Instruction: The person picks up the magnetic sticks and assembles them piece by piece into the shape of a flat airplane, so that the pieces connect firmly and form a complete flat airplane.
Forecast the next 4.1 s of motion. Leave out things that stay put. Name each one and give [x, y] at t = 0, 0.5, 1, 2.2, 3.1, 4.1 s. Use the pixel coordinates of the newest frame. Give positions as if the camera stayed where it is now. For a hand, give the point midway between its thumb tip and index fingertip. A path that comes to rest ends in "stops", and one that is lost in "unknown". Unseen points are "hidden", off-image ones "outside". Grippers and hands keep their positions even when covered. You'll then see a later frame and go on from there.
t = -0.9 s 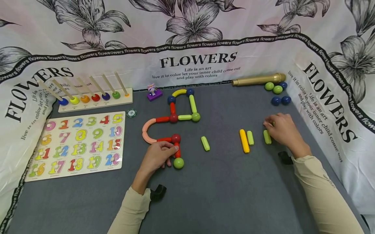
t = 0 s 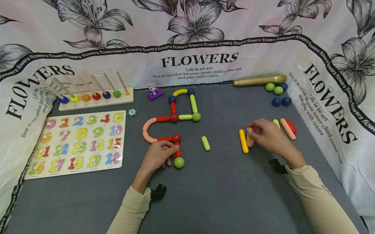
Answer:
curved pink magnetic stick: [251, 139] [218, 157] [189, 172] [193, 172] stops
green magnetic ball: [270, 87] [270, 87] [270, 87] [270, 87] [269, 88] [246, 106]
left hand: [181, 148] [181, 148] [181, 148] [180, 148] [196, 174] [196, 174]
right hand: [249, 130] [222, 150] [199, 168] [237, 124] [274, 88] [249, 107]

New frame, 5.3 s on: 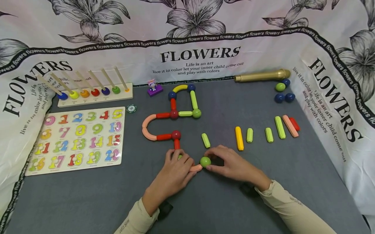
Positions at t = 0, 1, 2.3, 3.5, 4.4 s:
short green magnetic stick: [206, 140] [206, 141] [223, 127] stops
long yellow magnetic stick: [239, 138] [239, 138] [229, 141] [204, 146] [204, 146]
right hand: [207, 162] [211, 135] [228, 134] [214, 132] [278, 82]

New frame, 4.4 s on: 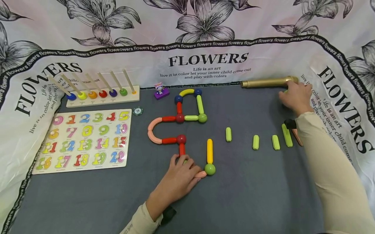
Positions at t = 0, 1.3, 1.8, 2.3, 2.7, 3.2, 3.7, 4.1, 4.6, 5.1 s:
green magnetic ball: hidden [238, 111] [213, 127] [208, 134] [208, 136] [205, 137] [206, 137] [206, 137] [206, 137] hidden
short green magnetic stick: [229, 135] [229, 135] [229, 135] [229, 135] [229, 135] [229, 135] [229, 135] [229, 135] [221, 129] [193, 133]
left hand: [204, 176] [215, 157] [218, 153] [218, 154] [191, 140] [185, 140] stops
right hand: [286, 88] [239, 111] [215, 127] [210, 134] [209, 136] [207, 137] [240, 130] [247, 134] [224, 132] [198, 135]

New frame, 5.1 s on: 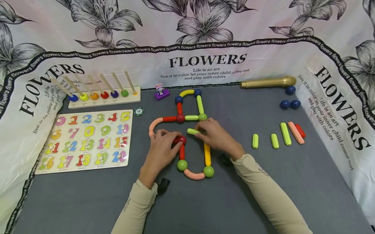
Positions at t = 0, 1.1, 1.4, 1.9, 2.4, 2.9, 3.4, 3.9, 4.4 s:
short green magnetic stick: [193, 132] [194, 140] stops
long green magnetic stick: [285, 133] [285, 133] [285, 133] [285, 133] [285, 133] [288, 132] [260, 127] [226, 137] [222, 134]
right hand: [198, 134] [198, 142] [199, 142] [212, 134] [278, 130] [288, 142] [266, 132] [234, 136] [230, 131]

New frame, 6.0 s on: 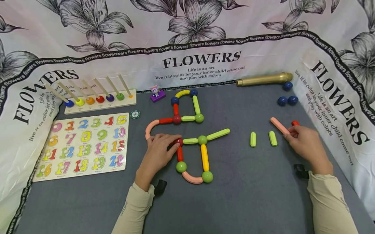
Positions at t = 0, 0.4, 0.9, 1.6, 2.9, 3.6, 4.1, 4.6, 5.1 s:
long pink magnetic stick: [281, 127] [253, 122] [226, 118] [215, 120] stops
blue magnetic ball: [282, 101] [282, 101] [282, 101] [282, 101] [280, 101] [243, 121] [231, 124] stops
right hand: [287, 134] [260, 128] [235, 122] [223, 123] [279, 99] [243, 120] [231, 124] [231, 125] [248, 117]

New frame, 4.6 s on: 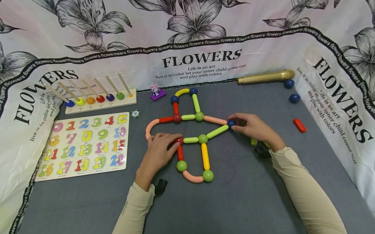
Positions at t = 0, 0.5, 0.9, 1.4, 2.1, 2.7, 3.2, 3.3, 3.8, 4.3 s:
short green magnetic stick: [265, 140] [265, 140] [265, 140] [265, 140] [253, 122] [237, 115] [239, 118] stops
short green magnetic stick: [254, 141] [254, 141] [254, 141] [254, 141] [254, 141] [254, 141] [254, 141] [254, 141] [255, 140] [244, 124]
right hand: [232, 123] [249, 116] [271, 113] [271, 124] [256, 117] [241, 111] [245, 114] [246, 114] [255, 134] [252, 123]

